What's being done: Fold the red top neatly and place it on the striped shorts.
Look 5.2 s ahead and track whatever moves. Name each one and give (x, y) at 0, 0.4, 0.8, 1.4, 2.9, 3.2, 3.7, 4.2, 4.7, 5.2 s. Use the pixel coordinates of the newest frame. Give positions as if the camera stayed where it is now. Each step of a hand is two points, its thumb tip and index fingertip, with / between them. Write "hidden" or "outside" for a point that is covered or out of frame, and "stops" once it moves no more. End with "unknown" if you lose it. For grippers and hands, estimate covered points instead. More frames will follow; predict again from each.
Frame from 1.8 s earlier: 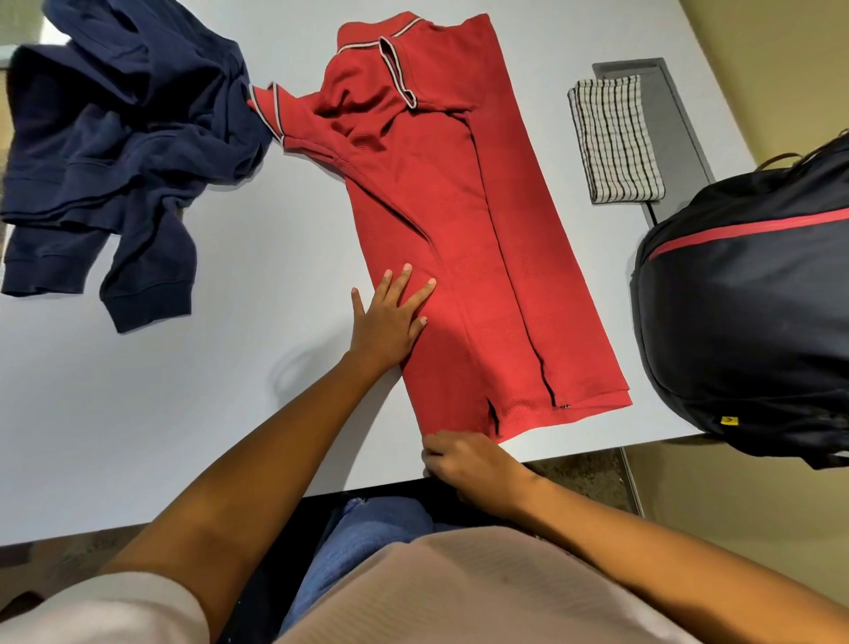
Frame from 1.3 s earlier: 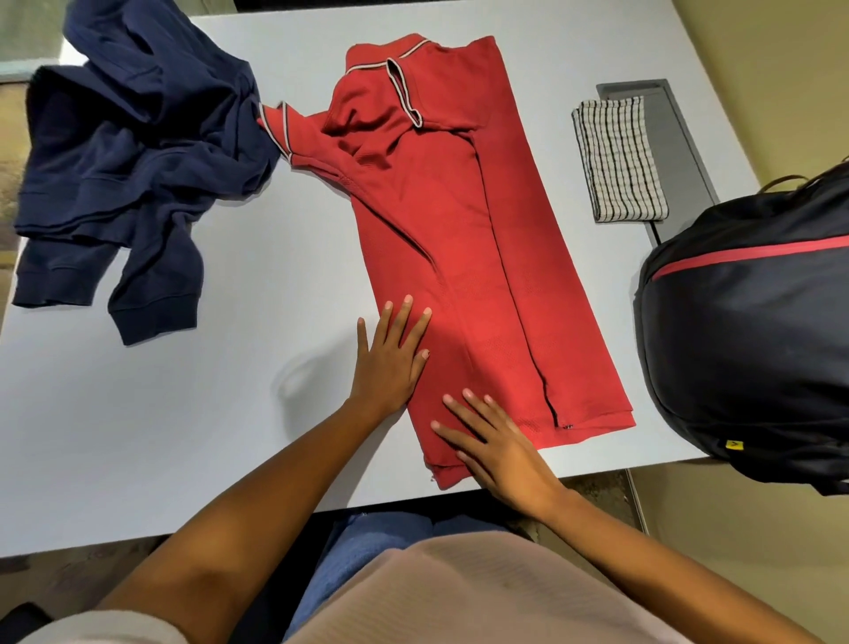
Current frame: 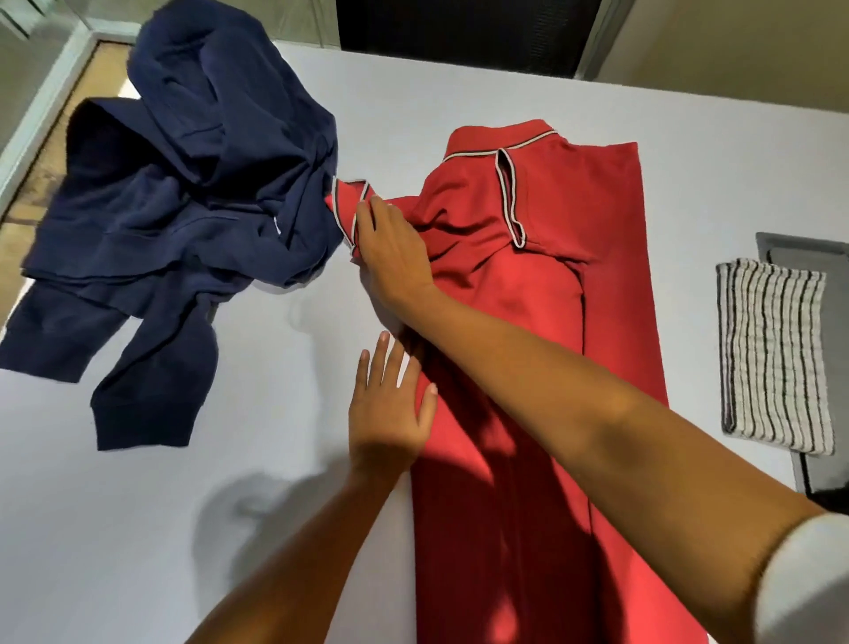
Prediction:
red polo top: (537, 398) (529, 377) (532, 370) (532, 336) (543, 419) (549, 443) (544, 434) (538, 408) (544, 359) (550, 346)
left hand: (422, 383)/(410, 351) (424, 380)/(419, 334) (411, 247)/(401, 244) (453, 166)/(438, 128) (446, 527)/(483, 489) (465, 544)/(491, 496) (485, 546)/(500, 493) (506, 446)/(508, 395) (527, 384)/(533, 372) (532, 375)/(530, 374)
right hand: (366, 267)/(373, 223) (548, 195)/(580, 196) (554, 201)/(580, 206) (566, 191)/(587, 158) (480, 581)/(493, 583) (553, 623)/(561, 633) (559, 561)/(572, 553) (577, 268)/(589, 258) (544, 170)/(573, 182) (542, 156)/(560, 156)

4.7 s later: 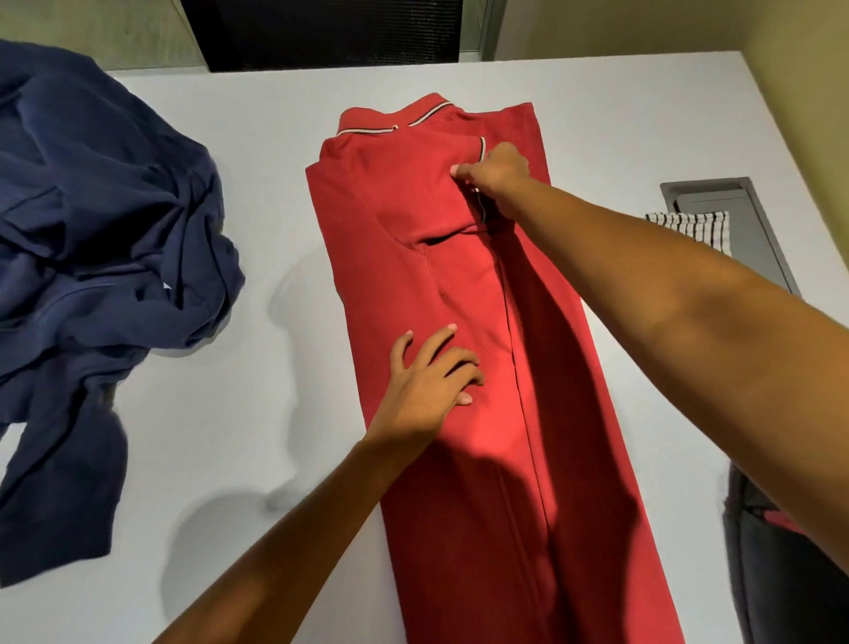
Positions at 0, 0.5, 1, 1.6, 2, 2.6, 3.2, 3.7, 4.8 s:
red polo top: (484, 359) (485, 345) (485, 322) (480, 373) (483, 393) (488, 427) (509, 467) (521, 507) (513, 475)
left hand: (469, 391)/(473, 377) (471, 382)/(468, 382) (508, 393)/(508, 385) (447, 394)/(451, 352) (452, 495)/(452, 435) outside/(414, 638) outside outside outside
right hand: (442, 164)/(477, 169) (436, 150)/(457, 146) (489, 95)/(507, 43) (466, 277)/(479, 240) (515, 496)/(516, 440) outside/(637, 597) outside outside outside

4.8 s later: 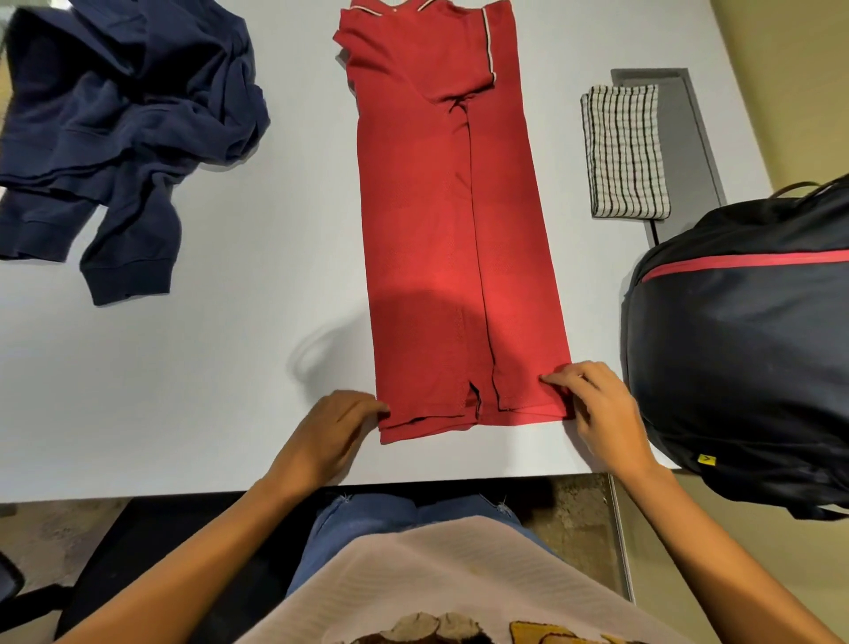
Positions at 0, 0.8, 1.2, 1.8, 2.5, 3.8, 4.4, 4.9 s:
red polo top: (455, 226) (442, 231) (438, 182) (437, 214) (438, 206) (426, 260) (429, 262) (427, 255)
left hand: (378, 413)/(385, 403) (339, 365)/(362, 359) (351, 242)/(348, 260) (344, 308)/(334, 305) (373, 240)/(358, 212) (372, 279)/(361, 246) (376, 221)/(361, 186) (367, 217)/(341, 190)
right hand: (583, 394)/(550, 375) (538, 349)/(518, 345) (524, 241)/(533, 244) (523, 308)/(526, 314) (521, 249)/(531, 231) (463, 283)/(474, 257) (336, 144)/(348, 120) (346, 72)/(348, 77)

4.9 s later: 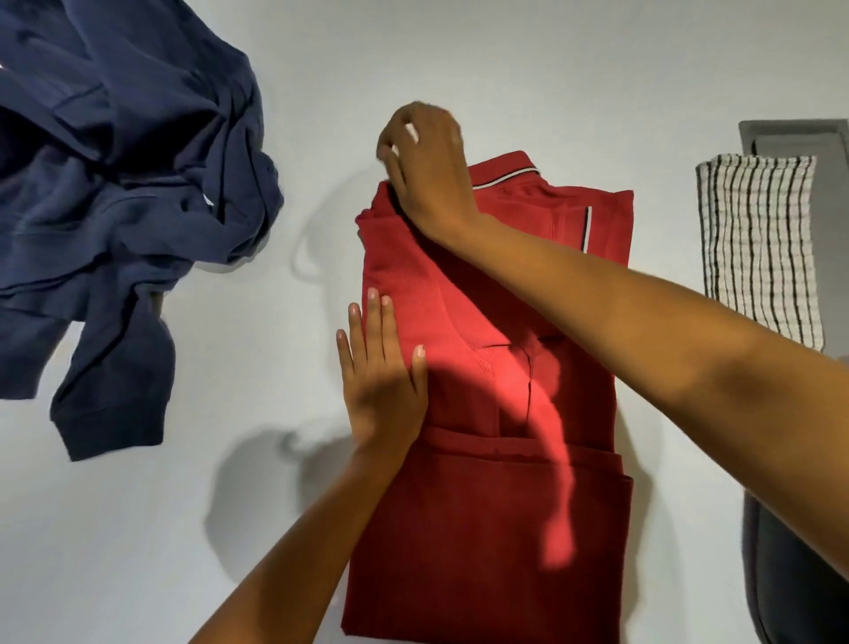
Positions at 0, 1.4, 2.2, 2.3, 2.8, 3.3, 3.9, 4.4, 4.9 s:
red polo top: (491, 405) (494, 418) (495, 412) (493, 414) (494, 414) (503, 427) (520, 456) (496, 338) (495, 333)
left hand: (411, 344)/(376, 304) (382, 451)/(382, 422) (394, 485)/(381, 427) (370, 504)/(376, 453) (346, 591)/(383, 542) (359, 582)/(376, 545) (359, 424)/(377, 400) (388, 200)/(388, 205) (376, 239)/(378, 245)
right hand: (386, 156)/(388, 157) (582, 481)/(588, 450) (563, 513)/(575, 459) (589, 546)/(585, 495) (600, 608)/(594, 576) outside/(619, 594) (754, 483)/(720, 471) (659, 225)/(659, 219) (625, 253)/(626, 255)

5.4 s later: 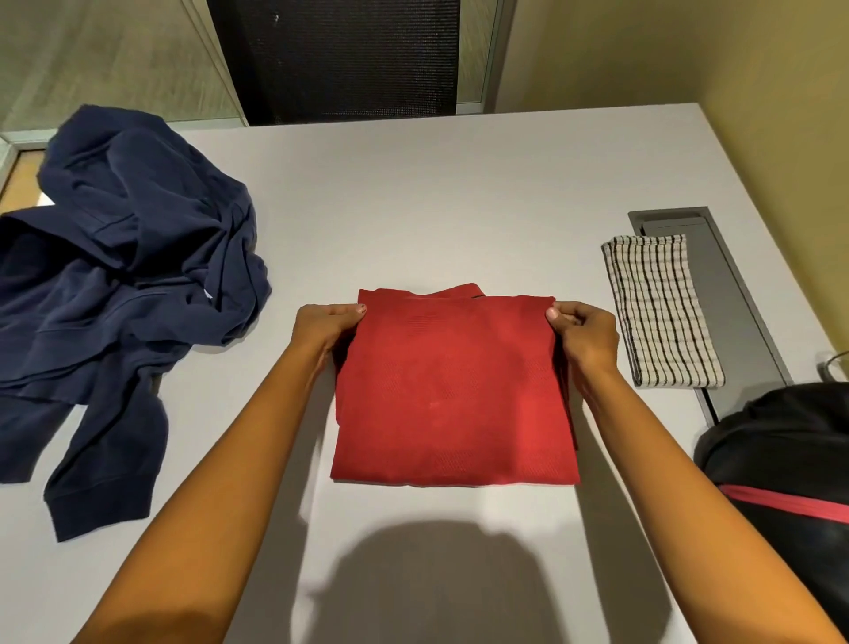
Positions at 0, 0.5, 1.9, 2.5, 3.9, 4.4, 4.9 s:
red polo top: (452, 388) (453, 381) (450, 372) (451, 380) (444, 377) (438, 423) (426, 498)
left hand: (363, 310)/(359, 310) (339, 313)/(347, 317) (338, 326)/(336, 326) (345, 438)/(345, 435) (403, 364)/(372, 327) (374, 441)/(340, 400) (378, 544)/(350, 496)
right hand: (546, 310)/(548, 306) (558, 309)/(553, 313) (555, 339)/(565, 324) (570, 433)/(561, 440) (462, 351)/(489, 311) (455, 422)/(471, 379) (446, 524)/(423, 485)

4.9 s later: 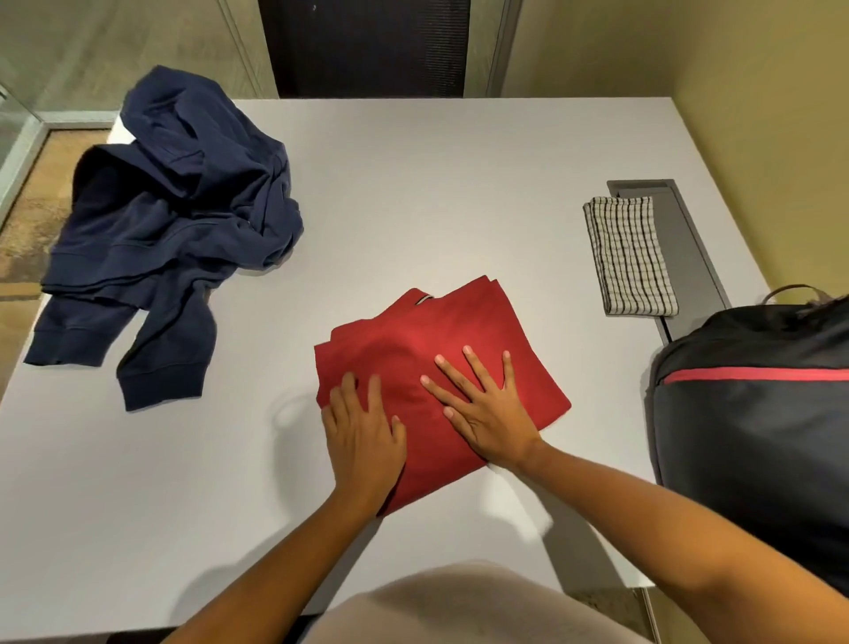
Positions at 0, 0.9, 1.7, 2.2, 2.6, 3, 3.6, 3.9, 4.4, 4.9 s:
red polo top: (431, 385) (441, 407) (441, 402) (447, 356) (443, 353) (445, 349) (442, 351) (441, 346) (437, 348) (432, 360)
left hand: (391, 421)/(369, 383) (356, 457)/(374, 423) (345, 408)/(379, 400) (354, 314)/(359, 339) (379, 315)/(369, 316) (389, 299)/(393, 285) (391, 289)/(383, 299) (418, 313)/(418, 290) (424, 333)/(395, 296) (426, 320)/(413, 276)
right hand: (446, 405)/(429, 374) (528, 466)/(491, 430) (523, 424)/(508, 425) (532, 328)/(527, 334) (507, 315)/(517, 319) (509, 309)/(515, 299) (488, 288)/(491, 302) (461, 320)/(467, 303) (457, 329)/(476, 296) (467, 348)/(491, 362)

